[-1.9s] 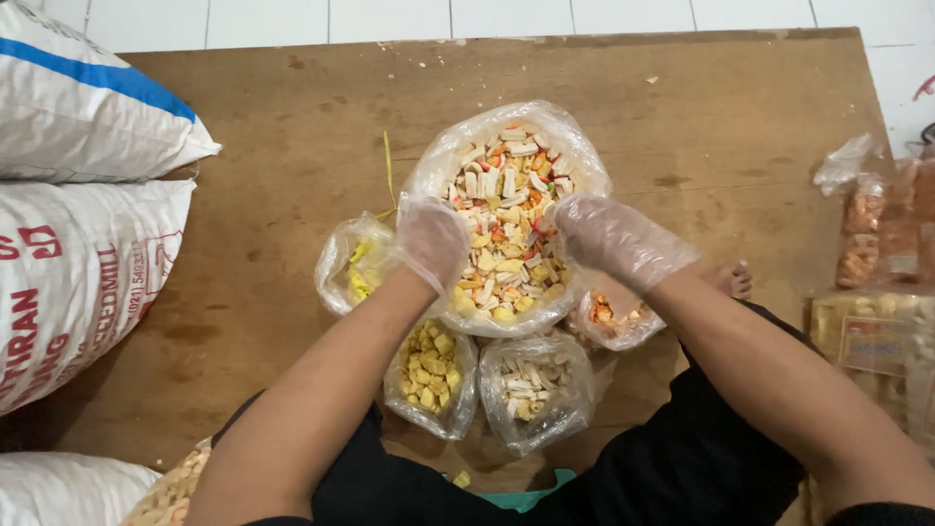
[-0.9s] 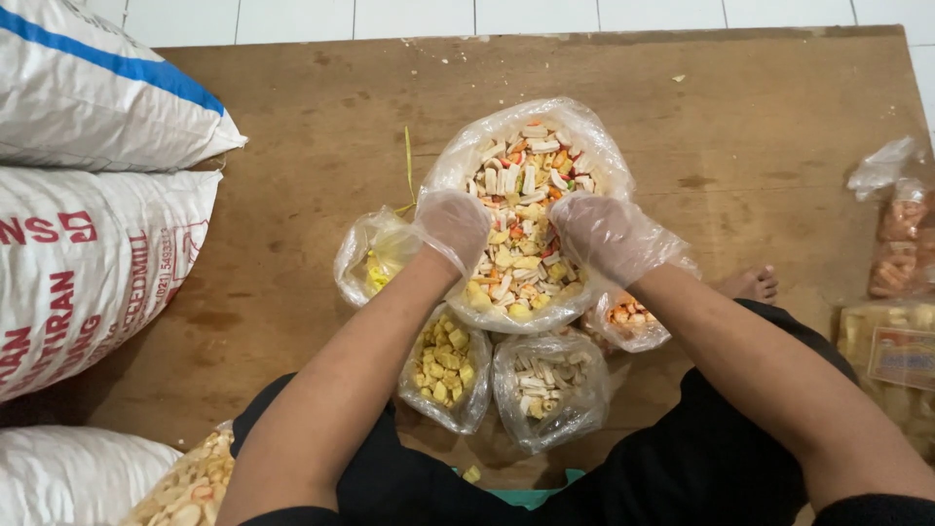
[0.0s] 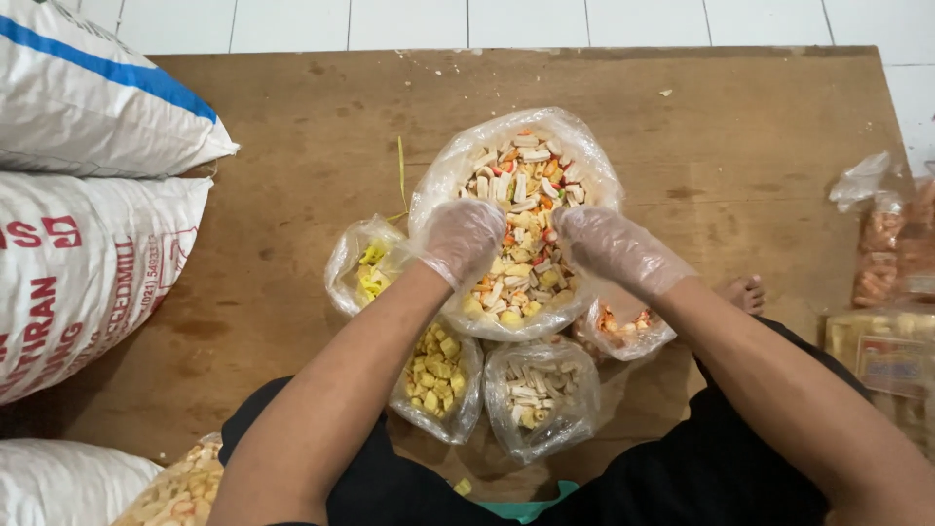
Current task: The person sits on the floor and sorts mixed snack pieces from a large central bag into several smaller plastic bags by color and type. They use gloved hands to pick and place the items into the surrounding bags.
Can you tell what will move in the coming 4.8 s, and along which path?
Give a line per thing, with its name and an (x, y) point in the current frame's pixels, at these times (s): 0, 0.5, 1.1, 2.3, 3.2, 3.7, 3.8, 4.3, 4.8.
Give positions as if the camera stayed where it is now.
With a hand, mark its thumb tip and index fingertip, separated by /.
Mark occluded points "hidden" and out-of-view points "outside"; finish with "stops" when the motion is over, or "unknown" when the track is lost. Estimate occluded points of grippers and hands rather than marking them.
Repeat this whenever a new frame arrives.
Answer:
left hand: (482, 233)/(487, 237) (489, 237)/(493, 243) (468, 240)/(474, 245) (594, 258)/(585, 237) (481, 229)/(484, 238) (472, 249)/(467, 249) (472, 248)/(467, 250) (491, 246)/(489, 253) (465, 241)/(467, 256)
right hand: (586, 241)/(583, 238) (588, 243)/(584, 246) (649, 260)/(641, 245) (633, 307)/(630, 291) (639, 293)/(643, 305) (630, 283)/(627, 281) (620, 284)/(616, 279) (584, 268)/(577, 255) (566, 247)/(570, 242)

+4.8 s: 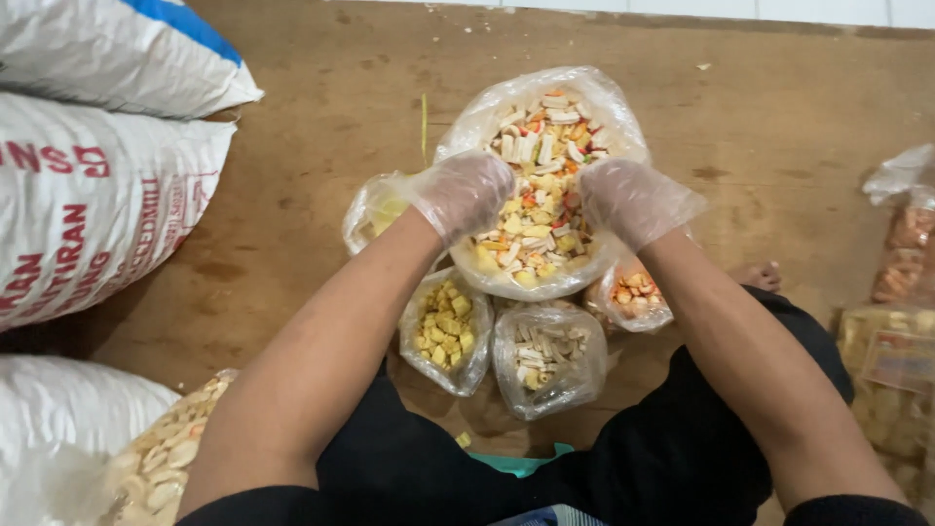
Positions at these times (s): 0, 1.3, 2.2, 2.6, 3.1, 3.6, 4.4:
left hand: (492, 190)/(493, 205) (548, 171)/(520, 179) (409, 187)/(391, 194) (446, 173)/(444, 183) (553, 154)/(548, 169) (558, 170)/(565, 167) (586, 169)/(570, 159)
right hand: (592, 207)/(597, 203) (524, 168)/(524, 162) (567, 189)/(558, 172) (582, 205)/(585, 202) (550, 181)/(565, 180) (545, 193)/(562, 193) (556, 186)/(547, 172)

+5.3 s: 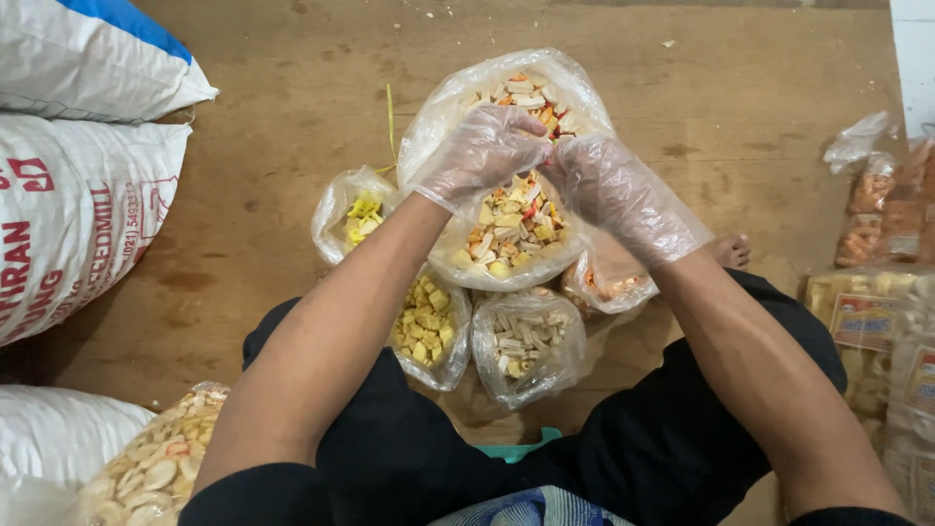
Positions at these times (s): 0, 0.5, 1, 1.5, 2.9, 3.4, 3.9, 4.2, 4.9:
red snack piece: (551, 143) (565, 149) (596, 154) (645, 200) hidden hidden hidden hidden hidden
left hand: (545, 152)/(544, 135) (569, 164)/(557, 127) (493, 189)/(497, 169) (473, 203)/(472, 204) (490, 191)/(482, 191) (444, 182)/(422, 182) (389, 160)/(384, 171) (372, 182)/(371, 192) (334, 168)/(339, 179)
right hand: (544, 168)/(549, 174) (559, 175)/(578, 186) (588, 176)/(609, 187) (644, 219)/(654, 227) (526, 226)/(527, 220) (529, 234)/(540, 226) (529, 218)/(538, 215) (534, 220)/(542, 215) (537, 223)/(540, 217)

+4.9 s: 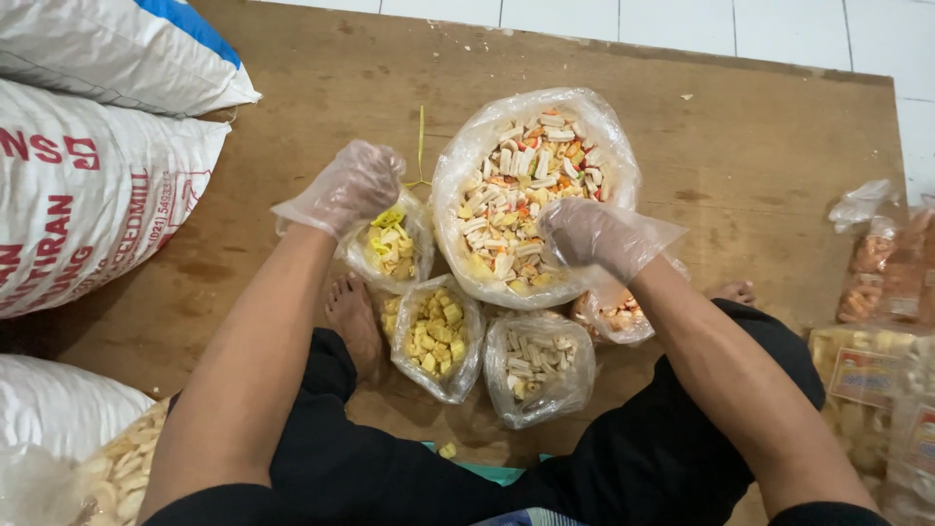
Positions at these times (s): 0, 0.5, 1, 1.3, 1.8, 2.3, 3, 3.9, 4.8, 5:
pale yellow snack piece: hidden hidden hidden (538, 209) (545, 193) (551, 189) hidden hidden hidden hidden
left hand: (372, 179)/(374, 189) (369, 224)/(359, 222) (399, 187)/(388, 197) (480, 212)/(462, 207) (548, 217)/(546, 209) (539, 192)/(541, 197) (394, 208)/(388, 216) (491, 156)/(495, 155) (553, 157)/(536, 157) (564, 154)/(549, 164)
right hand: (557, 251)/(560, 245) (559, 249)/(561, 245) (538, 232)/(538, 225) (534, 219)/(524, 202) (542, 214)/(546, 205) (540, 188)/(544, 182) (570, 217)/(561, 198) (553, 212)/(554, 215) (560, 169)/(549, 177) (563, 168)/(565, 174)

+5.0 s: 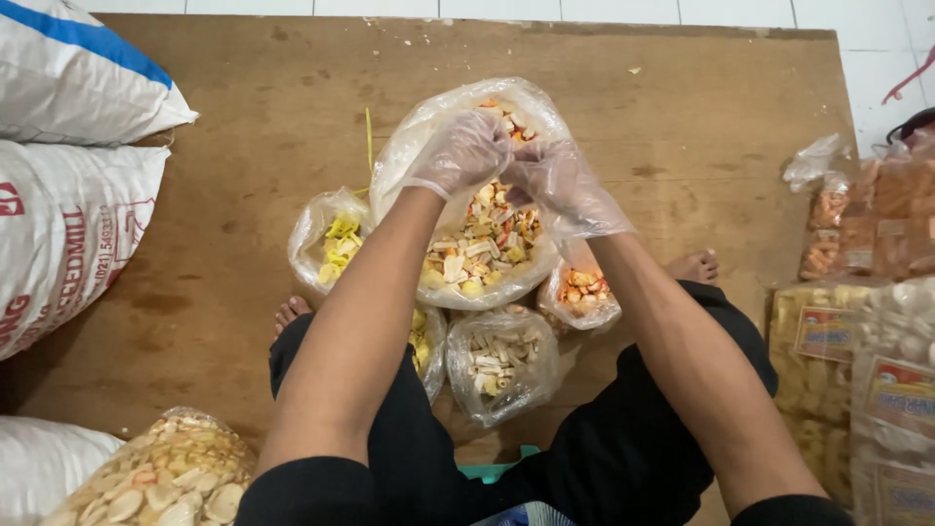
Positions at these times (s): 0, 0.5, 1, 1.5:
left hand: (506, 147)/(494, 158) (526, 134)/(518, 157) (546, 121)/(534, 126) (517, 112)/(512, 113)
right hand: (494, 165)/(499, 171) (526, 155)/(540, 167) (517, 151)/(528, 157) (524, 136)/(531, 122)

